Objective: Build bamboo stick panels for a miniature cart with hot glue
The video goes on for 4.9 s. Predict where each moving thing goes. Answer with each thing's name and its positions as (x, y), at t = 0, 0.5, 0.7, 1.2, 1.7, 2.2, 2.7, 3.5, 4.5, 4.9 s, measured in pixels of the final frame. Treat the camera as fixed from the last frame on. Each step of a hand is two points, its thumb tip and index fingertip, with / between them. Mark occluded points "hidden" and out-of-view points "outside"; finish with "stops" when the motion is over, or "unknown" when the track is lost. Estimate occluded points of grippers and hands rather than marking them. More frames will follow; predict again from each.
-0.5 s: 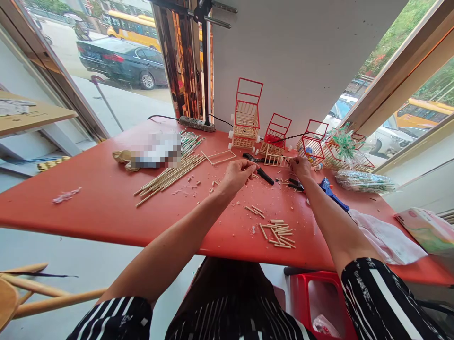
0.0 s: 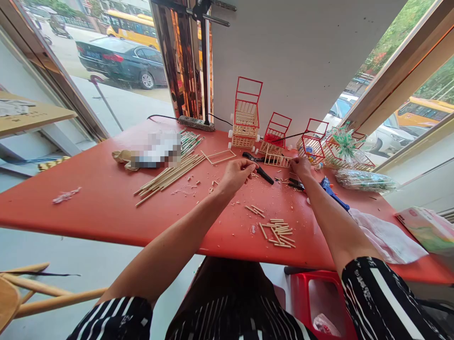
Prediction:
open rectangular bamboo frame: (221, 156) (221, 156) (221, 156) (221, 156) (228, 159) (259, 158) (283, 176) (275, 186) (261, 171) (273, 182)
left hand: (254, 166)/(258, 168) (255, 166)/(257, 167) (248, 159)/(250, 161) (219, 161)/(223, 156) (217, 162)/(222, 164) (243, 156)/(244, 161) (266, 171)/(268, 170) (267, 173)/(258, 179) (250, 164)/(244, 170) (264, 174)/(258, 178)

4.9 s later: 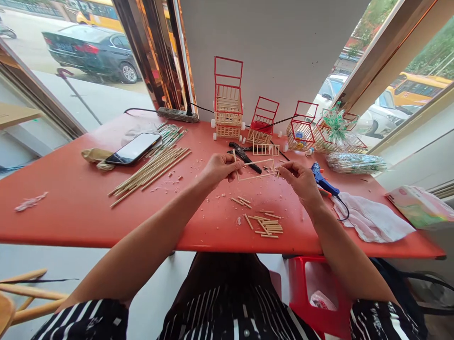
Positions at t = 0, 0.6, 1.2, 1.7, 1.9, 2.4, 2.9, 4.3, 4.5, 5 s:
open rectangular bamboo frame: (255, 170) (264, 179) stops
short bamboo stick: (277, 171) (276, 174) (276, 175) (274, 177) (273, 178) (273, 179) (273, 179) hidden hidden (259, 183)
left hand: (249, 162)/(243, 167) (263, 174)/(253, 176) (259, 175)/(252, 177) (257, 176)/(252, 178) (257, 176)/(252, 179) (255, 177)/(254, 178) (254, 177)/(253, 180) (252, 172)/(250, 175) (252, 173)/(248, 175) (254, 177)/(253, 177)
right hand: (276, 167)/(278, 171) (272, 169)/(274, 176) (275, 166)/(276, 174) (272, 175)/(274, 177) (272, 176)/(273, 179) (273, 175)/(274, 179) (272, 176)/(274, 180) (273, 170)/(272, 173) (272, 171)/(271, 174) (257, 180)/(258, 184)

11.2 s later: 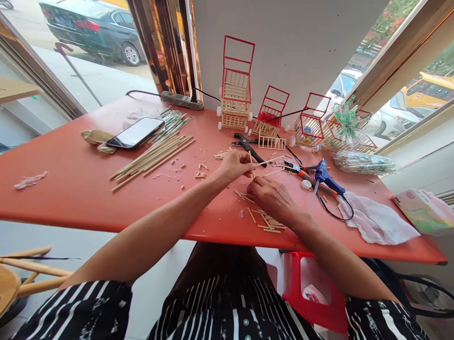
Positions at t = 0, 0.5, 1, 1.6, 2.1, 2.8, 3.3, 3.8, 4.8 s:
right hand: (247, 192)/(249, 194) (265, 173)/(264, 174) (263, 173)/(262, 175) (263, 175)/(262, 177) (263, 173)/(264, 177) (263, 176)/(263, 181) (261, 176)/(261, 179) (263, 183)/(263, 186) (262, 176)/(262, 181)

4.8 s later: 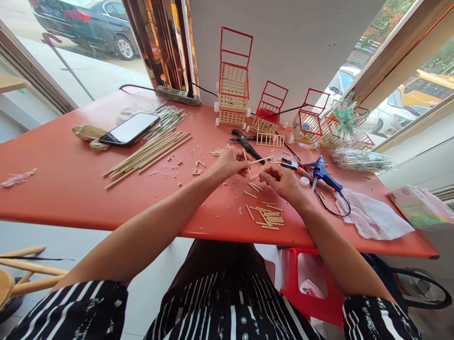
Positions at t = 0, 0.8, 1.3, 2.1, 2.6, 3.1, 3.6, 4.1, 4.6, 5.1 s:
open rectangular bamboo frame: (262, 168) (268, 169) (268, 169) (268, 169) (268, 169) (268, 169) (264, 169) (260, 173) (266, 171) (270, 174)
left hand: (252, 164)/(252, 163) (262, 169)/(261, 167) (261, 168)/(260, 168) (259, 168)/(260, 168) (259, 170)/(261, 168) (259, 168)/(261, 168) (255, 168)/(252, 167) (256, 159)/(244, 167) (265, 146)/(250, 162) (268, 151)/(256, 164)
right hand: (261, 173)/(261, 178) (261, 170)/(262, 177) (259, 170)/(261, 178) (257, 169)/(259, 178) (257, 169)/(259, 178) (257, 169)/(259, 177) (262, 169)/(262, 175) (266, 167)/(267, 172) (275, 163)/(275, 168) (266, 175)/(264, 178)

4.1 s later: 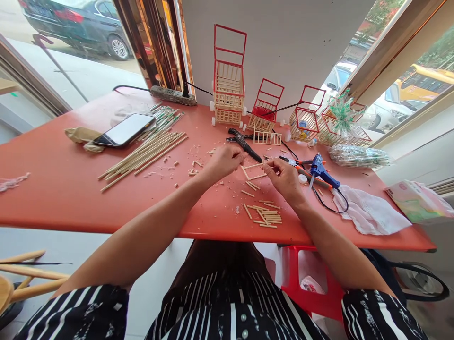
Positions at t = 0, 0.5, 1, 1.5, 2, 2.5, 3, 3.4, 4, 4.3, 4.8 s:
open rectangular bamboo frame: (257, 171) (262, 169) (266, 172) (270, 170) (276, 167) (269, 170) (264, 164) (271, 162) stops
left hand: (253, 157)/(241, 166) (260, 144)/(246, 160) (263, 149)/(252, 163) (266, 174)/(283, 162) (265, 177)/(287, 161) (260, 177)/(277, 164) (257, 183)/(278, 167) (265, 174)/(273, 168) (269, 163)/(266, 170) (265, 156)/(264, 160) (269, 160)/(257, 164)
right hand: (263, 165)/(264, 170) (272, 161)/(271, 166) (263, 173)/(261, 176) (279, 153)/(278, 163) (283, 161)/(278, 164) (279, 155)/(273, 167) (279, 155)/(272, 166) (280, 160)/(271, 165) (259, 174)/(257, 152) (300, 166)/(299, 156) (323, 177)/(324, 169)

